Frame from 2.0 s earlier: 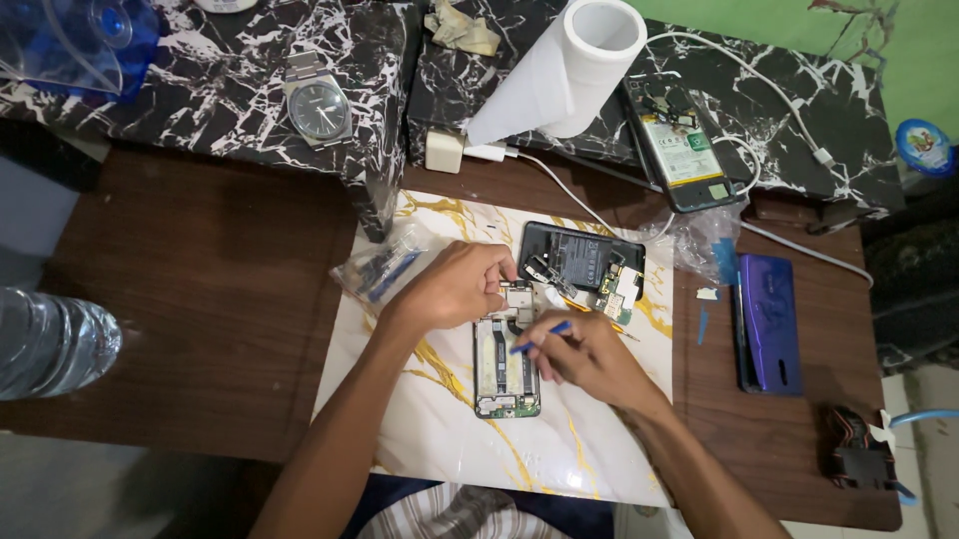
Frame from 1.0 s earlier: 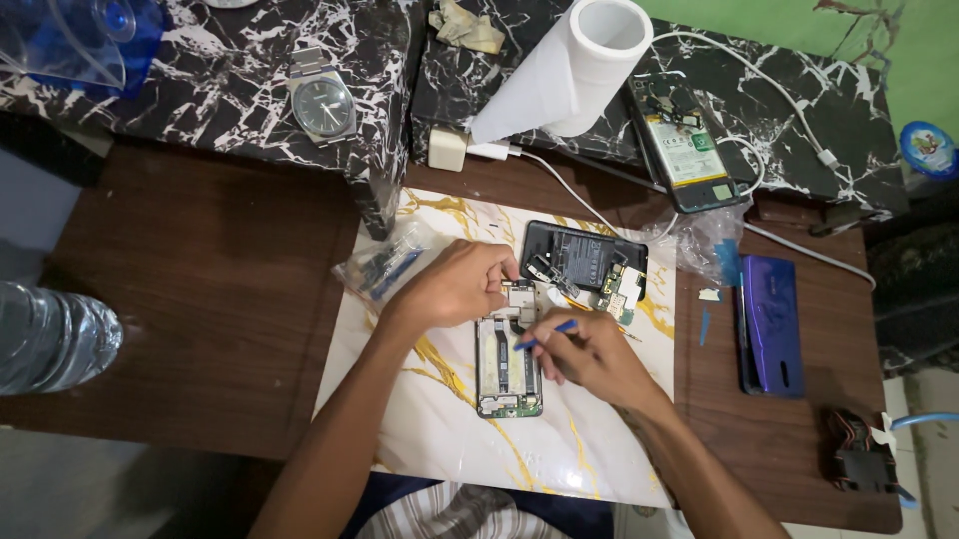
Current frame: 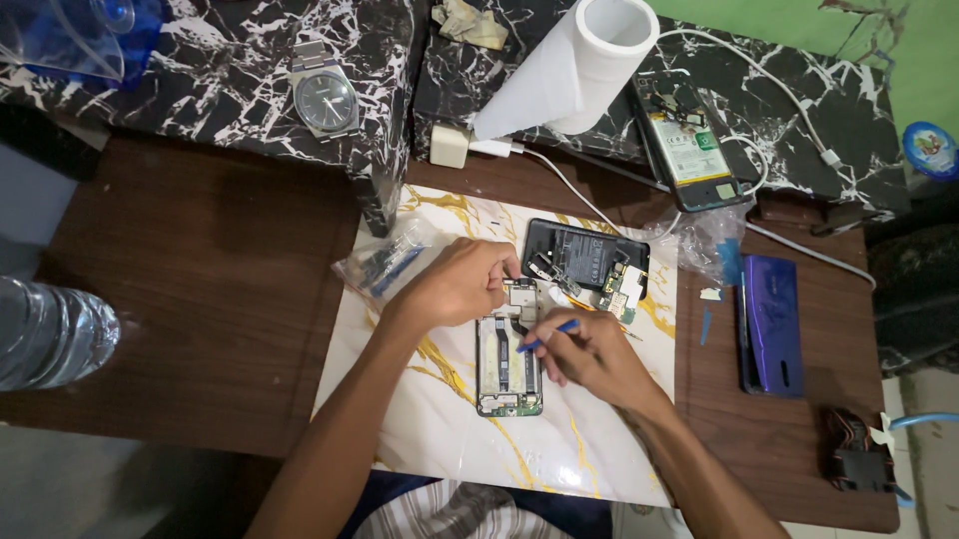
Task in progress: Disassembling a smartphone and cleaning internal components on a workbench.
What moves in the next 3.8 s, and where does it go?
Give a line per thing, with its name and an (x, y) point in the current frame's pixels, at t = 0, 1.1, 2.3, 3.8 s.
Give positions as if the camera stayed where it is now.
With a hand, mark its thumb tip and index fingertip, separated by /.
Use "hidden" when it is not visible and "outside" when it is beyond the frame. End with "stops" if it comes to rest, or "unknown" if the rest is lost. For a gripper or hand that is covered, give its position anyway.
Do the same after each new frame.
blue plastic pry tool: (547, 337) (552, 332) (695, 289) hidden
clear plastic bag of tools: (385, 262) (385, 262) (381, 210) (428, 267)
left hand: (496, 292)/(508, 277) (506, 285)/(515, 265) (458, 220)/(459, 219) (422, 266)/(405, 275)
right hand: (542, 331)/(529, 349) (546, 326)/(537, 343) (705, 262)/(682, 294) (519, 335)/(519, 322)

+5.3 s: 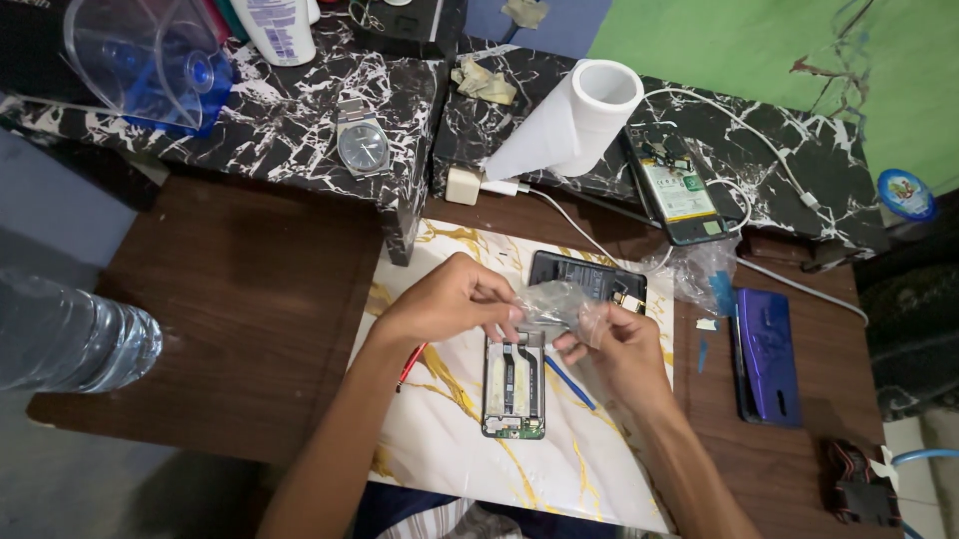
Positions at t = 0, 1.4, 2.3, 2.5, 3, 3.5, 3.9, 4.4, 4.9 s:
clear plastic bag of tools: (556, 310) (550, 316) (542, 325) (522, 306) (504, 288) (506, 289) (526, 311) (543, 331) (543, 324)
left hand: (515, 316)/(518, 321) (516, 331)/(525, 325) (532, 347)/(555, 316) (510, 327)/(528, 308) (493, 310)/(507, 300) (493, 312)/(510, 298) (509, 343)/(541, 299) (525, 358)/(565, 319) (522, 347)/(561, 320)
right hand: (582, 318)/(571, 324) (584, 319)/(582, 323) (590, 330)/(581, 322) (634, 313)/(624, 310) (646, 319)/(632, 325) (645, 324)/(635, 338) (634, 313)/(623, 317) (582, 337)/(578, 317) (597, 332)/(594, 317)

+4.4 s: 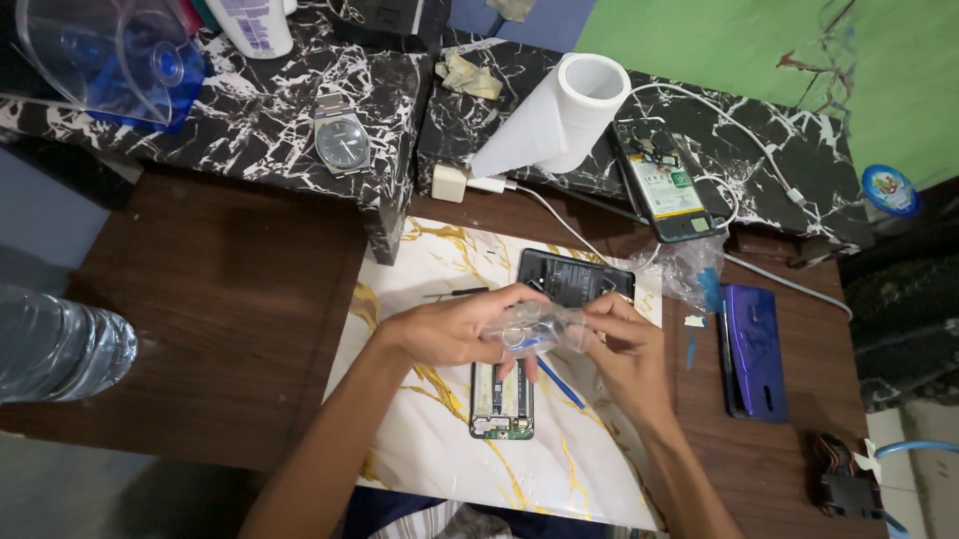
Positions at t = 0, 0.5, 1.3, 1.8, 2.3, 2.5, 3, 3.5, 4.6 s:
clear plastic bag of tools: (533, 329) (534, 322) (497, 289) (499, 291) (514, 307) (534, 324) (538, 341) (542, 338) (511, 300)
left hand: (515, 357)/(555, 318) (512, 347)/(551, 318) (483, 303)/(510, 278) (482, 304)/(510, 281) (491, 341)/(532, 296) (509, 365)/(559, 316) (511, 372)/(569, 307) (522, 374)/(577, 316) (482, 331)/(533, 281)
right hand: (573, 335)/(568, 315) (588, 330)/(585, 314) (633, 323)/(638, 308) (630, 326)/(637, 314) (614, 322)/(617, 309) (595, 325)/(593, 314) (586, 339)/(576, 325) (593, 337)/(600, 305) (663, 324)/(682, 302)

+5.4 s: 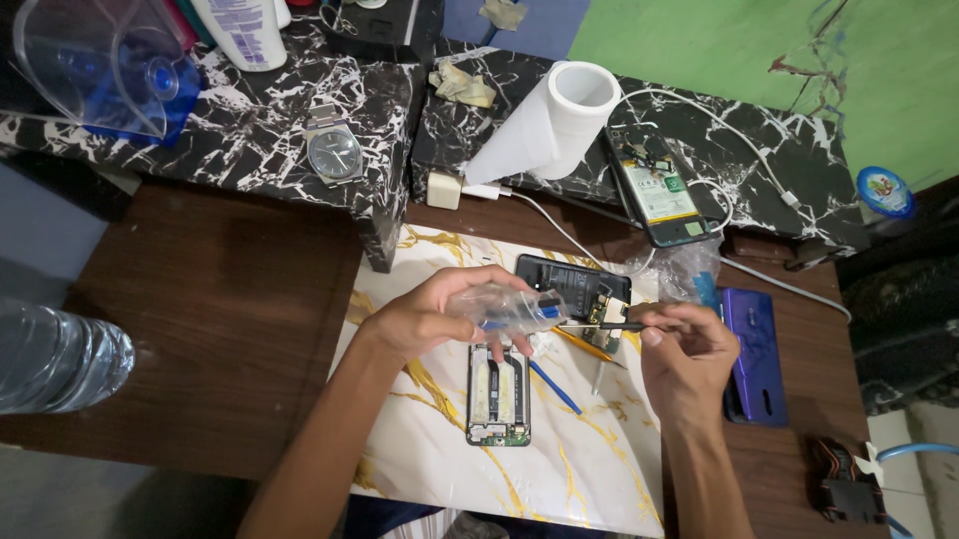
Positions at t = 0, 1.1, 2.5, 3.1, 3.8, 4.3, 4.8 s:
clear plastic bag of tools: (508, 310) (485, 291) (396, 274) (368, 271) (368, 271) hidden hidden
small black screwdriver: (614, 325) (588, 321) hidden hidden hidden hidden hidden
small black screwdriver: hidden hidden (475, 293) (467, 253) (446, 270) (431, 282) hidden
left hand: (482, 340)/(531, 295) (487, 307)/(502, 287) (464, 298)/(466, 283) (461, 260)/(461, 257) (459, 277)/(458, 268) (432, 290)/(431, 279) (349, 297)/(348, 284)
right hand: (648, 332)/(669, 312) (593, 329)/(590, 319) (656, 299)/(652, 296) (654, 303)/(650, 298) (572, 327)/(570, 319) (512, 321)/(512, 324) (440, 296)/(421, 283)

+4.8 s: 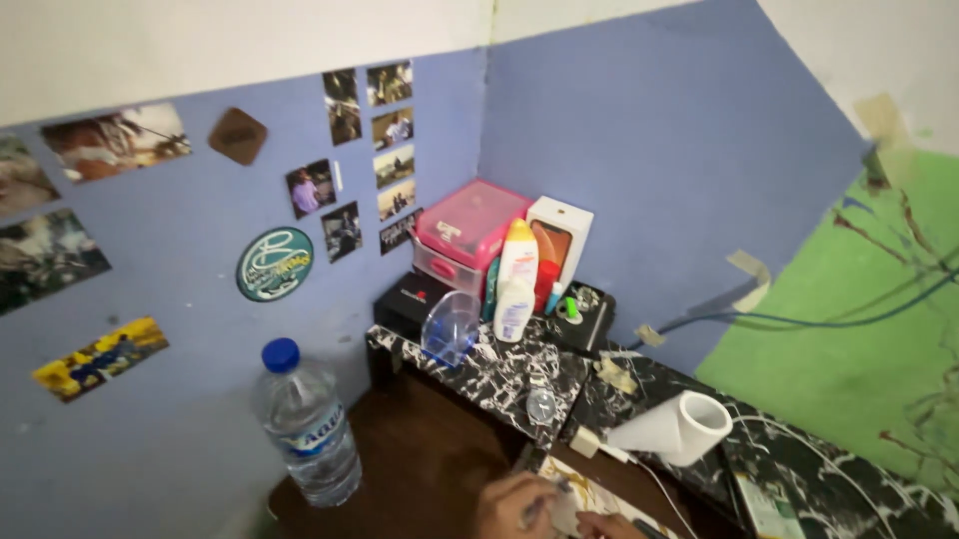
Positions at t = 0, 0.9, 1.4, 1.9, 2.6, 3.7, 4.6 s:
translucent lid of pink box: (475, 216) (478, 207) (467, 191) (492, 159) (502, 148) stops
left hand: (547, 499)/(549, 489) (452, 260)/(442, 228) (452, 280)/(445, 230) (457, 294)/(455, 244) (453, 290)/(453, 240) (440, 278)/(449, 236) (442, 284)/(449, 235)
right hand: (586, 526)/(572, 507) (477, 267)/(454, 231) (485, 211)/(474, 181) (510, 154)/(514, 156) (521, 140)/(523, 141) (451, 223)/(452, 219) (448, 220)/(445, 223)

